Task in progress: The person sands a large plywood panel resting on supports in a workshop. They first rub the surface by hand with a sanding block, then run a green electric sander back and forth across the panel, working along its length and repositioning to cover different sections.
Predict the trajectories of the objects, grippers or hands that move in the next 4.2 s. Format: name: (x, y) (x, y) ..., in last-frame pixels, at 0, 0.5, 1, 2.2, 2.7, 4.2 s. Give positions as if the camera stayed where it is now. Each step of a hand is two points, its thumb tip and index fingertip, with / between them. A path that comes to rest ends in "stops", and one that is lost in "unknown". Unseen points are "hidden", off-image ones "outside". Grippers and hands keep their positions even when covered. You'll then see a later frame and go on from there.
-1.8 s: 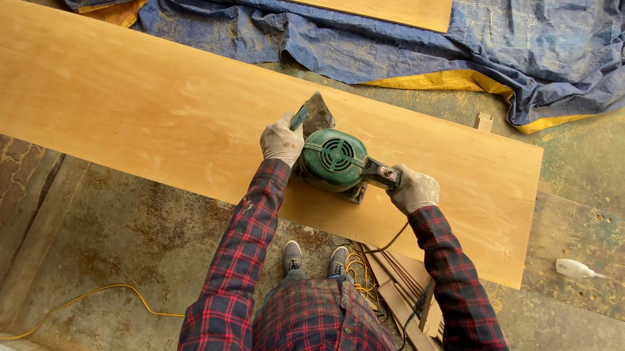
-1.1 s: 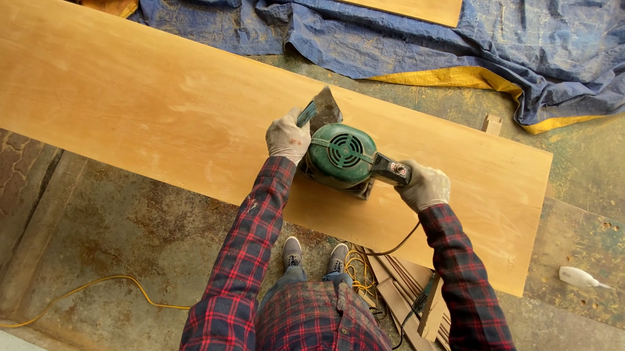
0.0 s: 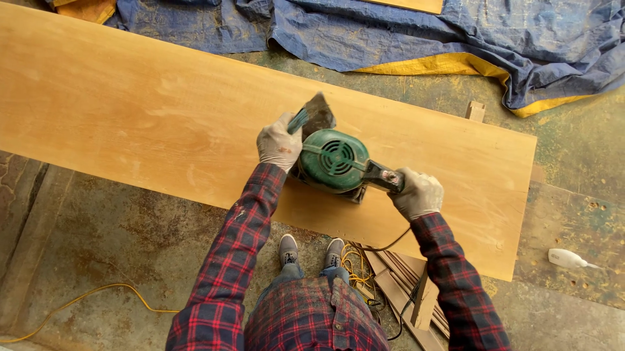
green electric sander: (335, 163) (328, 146) (319, 153) (300, 144) (286, 136) (343, 163)
scraper with blue handle: (311, 113) (304, 97) (296, 102) (281, 90) (263, 84) (322, 114)
left hand: (299, 123)/(296, 117) (292, 107)/(289, 104) (285, 113)/(283, 110) (274, 93)/(269, 90) (255, 89)/(250, 88) (313, 121)/(308, 119)
right hand: (390, 186)/(398, 176) (385, 167)/(394, 160) (375, 176)/(385, 168) (349, 178)/(359, 160) (341, 162)/(349, 145) (395, 187)/(405, 172)

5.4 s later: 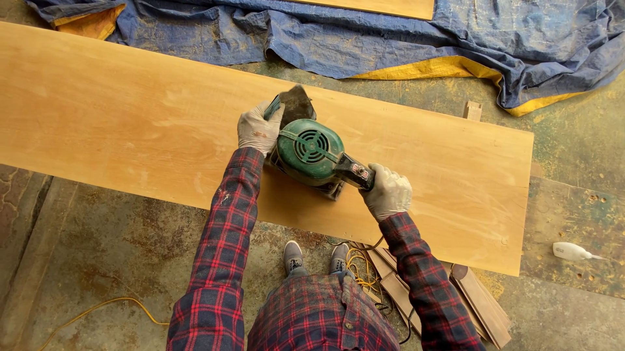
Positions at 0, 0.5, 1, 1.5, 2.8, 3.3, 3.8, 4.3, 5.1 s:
green electric sander: (311, 153) (276, 145) (253, 146) (292, 154) (347, 153) (327, 164) (326, 165) (327, 160) (305, 148)
scraper with blue handle: (290, 102) (253, 96) (225, 98) (264, 107) (323, 106) (304, 116) (301, 119) (305, 114) (298, 94)
left hand: (284, 106)/(277, 109) (246, 98)/(242, 105) (219, 101)/(215, 104) (256, 111)/(253, 117) (313, 111)/(309, 112) (297, 118)/(290, 125) (293, 122)/(288, 127) (299, 115)/(293, 119) (294, 89)/(288, 87)
right hand: (363, 181)/(371, 166) (329, 171)/(338, 156) (311, 169)/(318, 153) (348, 171)/(357, 161) (397, 171)/(412, 173) (374, 182)/(396, 190) (374, 179)/(396, 188) (369, 191)/(390, 184) (330, 201)/(349, 189)

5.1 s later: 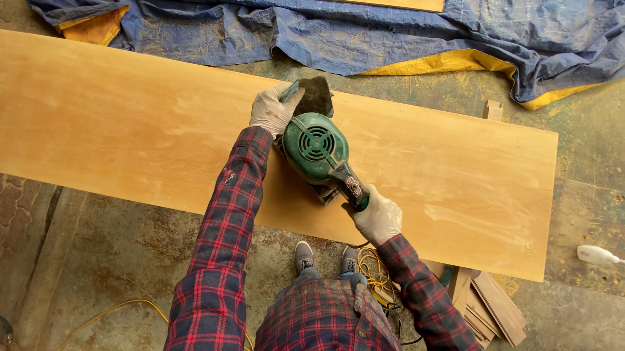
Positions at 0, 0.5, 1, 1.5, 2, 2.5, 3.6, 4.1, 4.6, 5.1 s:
green electric sander: (316, 151) (283, 146) (249, 156) (283, 158) (341, 169) (393, 190) (488, 215) (486, 226) (508, 220) (517, 235)
scraper with blue handle: (308, 95) (280, 86) (243, 96) (278, 97) (337, 109) (388, 140) (484, 186) (473, 202) (501, 192) (512, 209)
left hand: (304, 90)/(297, 88) (274, 83)/(266, 83) (237, 92)/(235, 87) (270, 93)/(266, 90) (332, 108)/(323, 105) (380, 143)/(384, 128) (469, 187)/(469, 183) (460, 203)/(465, 196) (490, 192)/(495, 188) (501, 210)/(504, 206)
right hand: (342, 206)/(361, 192) (304, 204)/(325, 188) (282, 212)/(297, 197) (311, 212)/(329, 197) (365, 223)/(383, 206) (420, 244)/(436, 226) (529, 244)/(547, 246) (531, 244)/(546, 243) (544, 245)/(564, 245) (549, 257)/(571, 263)

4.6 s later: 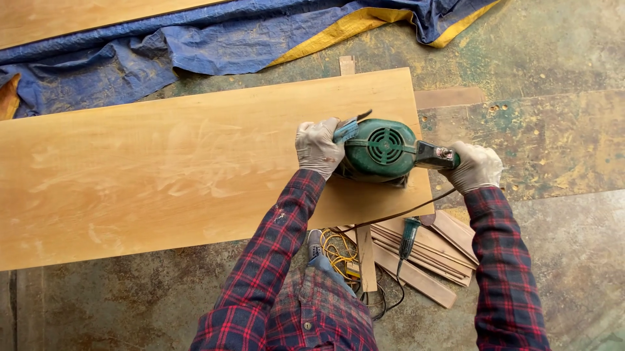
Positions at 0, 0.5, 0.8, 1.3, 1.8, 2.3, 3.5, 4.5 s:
green electric sander: (381, 151) (396, 162) (390, 161) (334, 173) (310, 163) (328, 162) (321, 159) (261, 162)
scraper with blue handle: (350, 128) (367, 140) (360, 141) (301, 153) (277, 141) (296, 141) (287, 139) (222, 145)
left hand: (340, 132)/(341, 126) (359, 144)/(358, 139) (352, 143)/(350, 140) (295, 154)/(294, 151) (269, 146)/(269, 142) (288, 147)/(287, 139) (283, 138)/(280, 136) (220, 147)/(217, 145)
right hand: (437, 163)/(451, 156) (447, 173)/(467, 171) (441, 173)/(463, 173) (392, 175)/(406, 173) (369, 165)/(385, 164) (387, 166)/(402, 165) (380, 163)/(396, 164) (322, 162)/(334, 159)

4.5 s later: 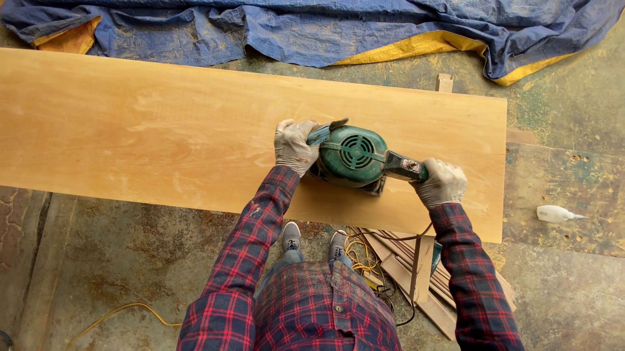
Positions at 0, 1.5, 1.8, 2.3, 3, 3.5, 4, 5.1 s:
green electric sander: (353, 157) (279, 137) (261, 134) (235, 132) (213, 126) (237, 134) (274, 152) (310, 156)
scraper with blue handle: (324, 132) (249, 110) (230, 105) (205, 105) (183, 98) (204, 107) (238, 130) (276, 132)
left hand: (321, 133)/(319, 130) (246, 117)/(239, 109) (230, 113)/(221, 104) (204, 111)/(195, 103) (184, 104)/(173, 99) (204, 112)/(194, 107) (235, 130)/(231, 127) (273, 133)/(269, 129)
right hand: (408, 172)/(425, 172) (337, 148)/(352, 147) (318, 143)/(333, 141) (295, 140)/(306, 139) (273, 137)/(285, 133) (297, 142)/(310, 141) (335, 159)/(348, 158) (370, 163)/(384, 164)

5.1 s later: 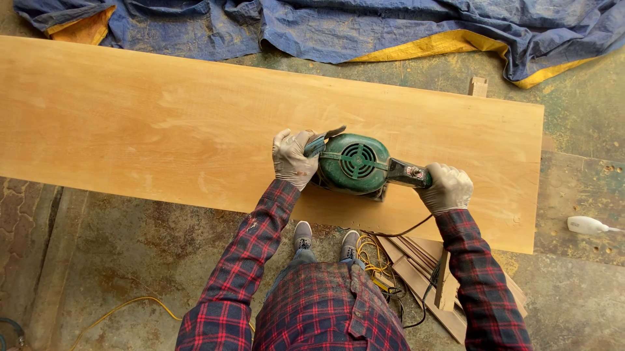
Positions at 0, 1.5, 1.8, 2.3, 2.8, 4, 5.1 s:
green electric sander: (354, 165) (258, 156) (235, 162) (257, 171) (351, 187) (514, 204) (527, 205)
scraper with blue handle: (322, 140) (226, 128) (203, 133) (223, 135) (321, 152) (497, 178) (509, 181)
left hand: (319, 141)/(315, 137) (224, 131)/(217, 129) (195, 133)/(190, 131) (214, 137)/(206, 147) (317, 151)/(305, 159) (496, 179)/(491, 175) (507, 181)/(501, 176)
right hand: (413, 174)/(430, 176) (317, 166)/(332, 163) (306, 171)/(313, 169) (330, 182)/(341, 184) (417, 195)/(432, 199) (555, 215)/(578, 224) (562, 219)/(589, 223)

